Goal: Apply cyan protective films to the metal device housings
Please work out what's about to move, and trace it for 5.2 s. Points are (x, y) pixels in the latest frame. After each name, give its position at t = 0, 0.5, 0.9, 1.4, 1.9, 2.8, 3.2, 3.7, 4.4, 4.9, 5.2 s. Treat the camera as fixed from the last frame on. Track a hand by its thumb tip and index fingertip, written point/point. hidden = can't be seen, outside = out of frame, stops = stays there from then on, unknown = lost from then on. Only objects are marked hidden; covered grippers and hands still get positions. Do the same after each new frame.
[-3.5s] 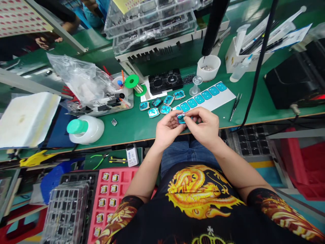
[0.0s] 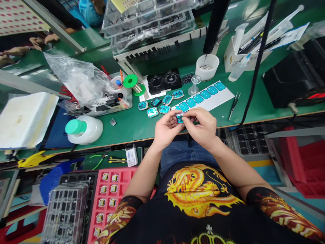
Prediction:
right hand: (185, 117)/(183, 119) (185, 116)/(183, 118) (186, 116)/(184, 118) (185, 115)/(183, 118) (184, 115)/(183, 118) (185, 116)/(182, 118) (186, 115)/(182, 117) (185, 115)/(183, 116) (187, 116)/(183, 114) (188, 121)/(184, 115) (189, 124)/(184, 118)

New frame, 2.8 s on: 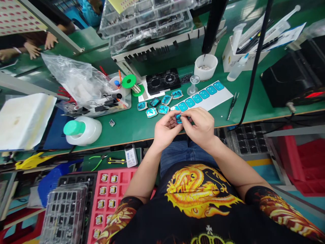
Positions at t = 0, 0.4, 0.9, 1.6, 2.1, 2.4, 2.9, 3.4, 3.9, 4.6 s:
black tweezers: (233, 106) (233, 106) (233, 106) (233, 106) (233, 106) (233, 106) (233, 106) (238, 110) (228, 129) (235, 126)
right hand: (184, 116)/(181, 118) (185, 115)/(181, 117) (184, 115)/(182, 117) (186, 116)/(182, 114) (187, 121)/(183, 115) (188, 124)/(183, 118) (190, 127)/(186, 125) (231, 111)/(232, 105) (218, 130)/(218, 124) (218, 122)/(217, 124)

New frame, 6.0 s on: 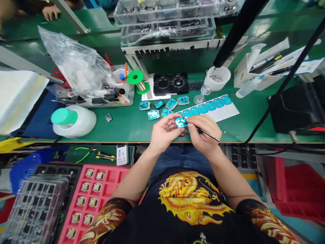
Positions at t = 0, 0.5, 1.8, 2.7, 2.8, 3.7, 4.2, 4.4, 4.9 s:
black tweezers: (205, 132) (204, 134) (206, 137) (207, 134) (207, 135) (205, 139) (203, 141) stops
right hand: (190, 124)/(185, 123) (186, 125)/(183, 124) (187, 128)/(183, 128) (189, 126)/(184, 126) (188, 126)/(184, 127) (185, 130)/(181, 130) stops

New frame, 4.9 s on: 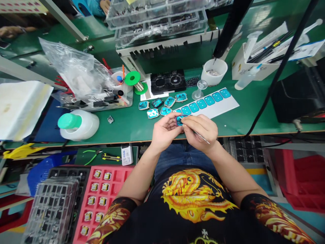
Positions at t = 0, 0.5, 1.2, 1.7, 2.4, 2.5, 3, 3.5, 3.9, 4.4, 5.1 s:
black tweezers: (200, 136) (200, 134) (201, 133) (203, 129) (202, 130) (201, 130) (198, 132) (202, 132) (201, 132) (199, 133) (199, 135)
right hand: (184, 125)/(180, 124) (185, 124)/(180, 124) (185, 124)/(181, 123) (189, 120)/(185, 121) (186, 122)/(182, 123) (185, 123)/(181, 123) (183, 124)/(178, 124) (186, 124)/(182, 123) (184, 124)/(180, 123) stops

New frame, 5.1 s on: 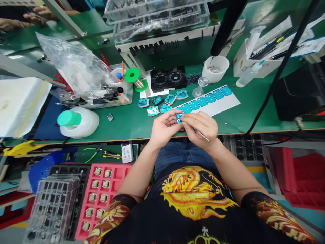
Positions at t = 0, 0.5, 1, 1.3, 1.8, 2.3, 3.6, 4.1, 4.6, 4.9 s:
black tweezers: (200, 133) (204, 127) (207, 125) (207, 124) (207, 128) (206, 129) (204, 130) (207, 128) (210, 126) (210, 126)
right hand: (184, 123)/(179, 121) (188, 119)/(184, 119) (192, 117)/(187, 117) (192, 117)/(188, 118) (193, 120)/(188, 121) (192, 120)/(188, 119) (191, 123)/(187, 124) (192, 122)/(188, 124) (194, 121)/(191, 123) (194, 121)/(191, 123)

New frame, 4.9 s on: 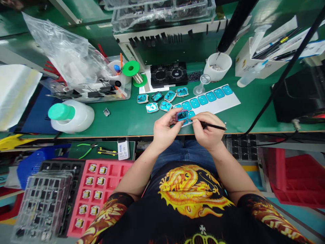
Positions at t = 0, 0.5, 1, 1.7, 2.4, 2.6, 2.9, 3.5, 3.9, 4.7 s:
metal housing with cyan film: (182, 116) (183, 117) (183, 117) (184, 118) (184, 120) (184, 120) (185, 123) (185, 122) (184, 121) (187, 123)
left hand: (185, 122)/(182, 109) (185, 123)/(183, 110) (185, 123)/(183, 110) (186, 124)/(183, 110) (187, 128)/(187, 113) (187, 128)/(187, 113) (186, 130)/(187, 115) stops
right hand: (195, 119)/(191, 121) (195, 120)/(190, 122) (195, 120)/(191, 122) (195, 119)/(191, 122) (191, 122)/(187, 124) (189, 122)/(185, 123) (189, 121)/(186, 121) stops

